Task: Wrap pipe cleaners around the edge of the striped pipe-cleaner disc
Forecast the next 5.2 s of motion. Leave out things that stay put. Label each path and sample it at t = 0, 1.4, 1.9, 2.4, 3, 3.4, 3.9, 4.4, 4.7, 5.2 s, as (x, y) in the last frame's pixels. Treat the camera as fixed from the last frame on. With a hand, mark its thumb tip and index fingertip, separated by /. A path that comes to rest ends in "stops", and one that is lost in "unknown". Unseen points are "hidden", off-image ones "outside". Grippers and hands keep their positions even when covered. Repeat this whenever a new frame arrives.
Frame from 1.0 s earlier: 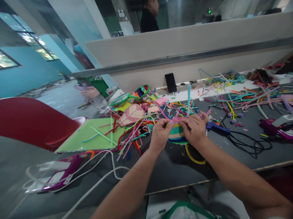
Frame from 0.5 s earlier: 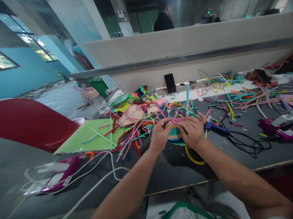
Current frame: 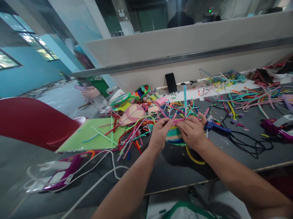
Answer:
striped pipe-cleaner disc: (175, 133) (179, 126) (178, 128) (176, 126) (172, 124) (162, 112) (177, 111) (186, 105) (186, 109) (183, 113)
left hand: (173, 122)/(173, 122) (166, 118)/(165, 119) (165, 119)/(165, 120) (162, 117)/(162, 120) (169, 123)/(171, 122) (177, 130)/(182, 120) unknown
right hand: (180, 127)/(177, 126) (194, 109)/(188, 105) (188, 115)/(185, 111) (190, 112)/(186, 108) (179, 129)/(172, 123) (181, 122)/(181, 120) (194, 110)/(192, 113) (203, 105)/(200, 109) (201, 106)/(199, 108) (198, 107)/(196, 108)

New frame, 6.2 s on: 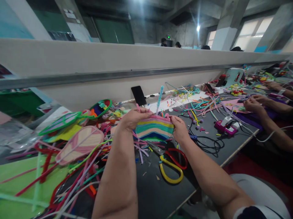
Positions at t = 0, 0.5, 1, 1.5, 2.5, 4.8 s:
striped pipe-cleaner disc: (154, 129) (157, 129) (159, 143) (165, 125) (164, 125) (211, 152)
left hand: (153, 114)/(153, 114) (151, 113)/(145, 100) (146, 103)/(152, 101) (166, 116)/(164, 121) (160, 109)/(157, 112) (184, 124)/(192, 122)
right hand: (171, 117)/(168, 116) (170, 118)/(168, 118) (166, 124)/(164, 124) (171, 122)/(169, 119) (178, 116)/(180, 112) unknown

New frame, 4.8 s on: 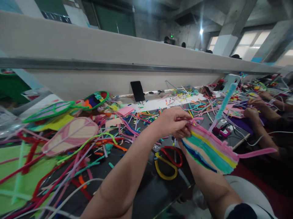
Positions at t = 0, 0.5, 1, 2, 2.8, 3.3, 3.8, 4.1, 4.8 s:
striped pipe-cleaner disc: (208, 151) (206, 150) (189, 150) (161, 124) (160, 129) (154, 143) (155, 144) (156, 139) (162, 131)
left hand: (184, 122)/(192, 121) (183, 122)/(190, 124) (182, 120)/(184, 123) unknown

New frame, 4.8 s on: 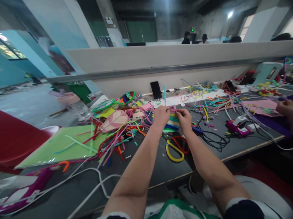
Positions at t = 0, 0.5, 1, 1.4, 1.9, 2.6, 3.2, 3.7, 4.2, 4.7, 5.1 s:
striped pipe-cleaner disc: (172, 122) (171, 122) (167, 121) (167, 124) (167, 124) (167, 121) (160, 127) (164, 154) (141, 183) (150, 175) (153, 172)
left hand: (168, 110)/(171, 109) (168, 113)/(169, 115) (166, 112)/(168, 115) (166, 115)/(168, 116) (167, 114)/(167, 117) (160, 110)/(156, 103) (144, 131)/(146, 127) outside outside/(165, 216) outside/(159, 205) (145, 213)/(148, 196)
right hand: (177, 112)/(176, 111) (174, 114)/(173, 113) (171, 116)/(171, 114) (169, 116)/(169, 117) (170, 116)/(167, 117) (175, 112)/(173, 114) (176, 129)/(176, 120) (184, 161)/(183, 156) (168, 185)/(167, 175) (172, 183)/(173, 173) (172, 186)/(174, 174)

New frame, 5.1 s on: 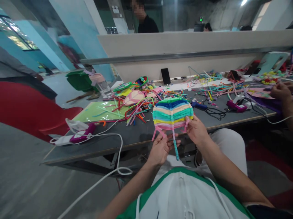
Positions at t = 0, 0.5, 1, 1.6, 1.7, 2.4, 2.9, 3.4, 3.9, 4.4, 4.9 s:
striped pipe-cleaner disc: (173, 114) (172, 115) (180, 117) (190, 118) (190, 118) (187, 121) (185, 122) (184, 123) (183, 124) stops
left hand: (167, 135)/(168, 131) (169, 137)/(174, 134) unknown
right hand: (186, 118)/(187, 113) (186, 117)/(186, 116) (193, 123)/(196, 114) (199, 122)/(194, 117) (198, 122)/(196, 116) (197, 121)/(192, 116) (196, 120)/(189, 118) (194, 122)/(188, 119) (193, 122)/(187, 119) (193, 123)/(186, 121) (190, 124)/(185, 122)

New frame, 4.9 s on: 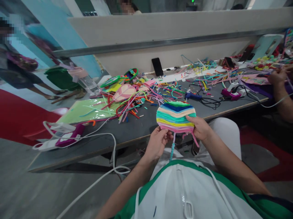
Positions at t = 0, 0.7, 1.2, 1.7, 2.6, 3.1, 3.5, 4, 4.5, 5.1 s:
left hand: (169, 130)/(167, 129) (167, 129)/(166, 132) (167, 128)/(167, 132) (166, 130)/(163, 126) (165, 129)/(166, 126) (168, 128)/(165, 122) (177, 136)/(175, 134) (179, 136)/(180, 136) (172, 132)/(172, 133) (168, 132)/(177, 133)

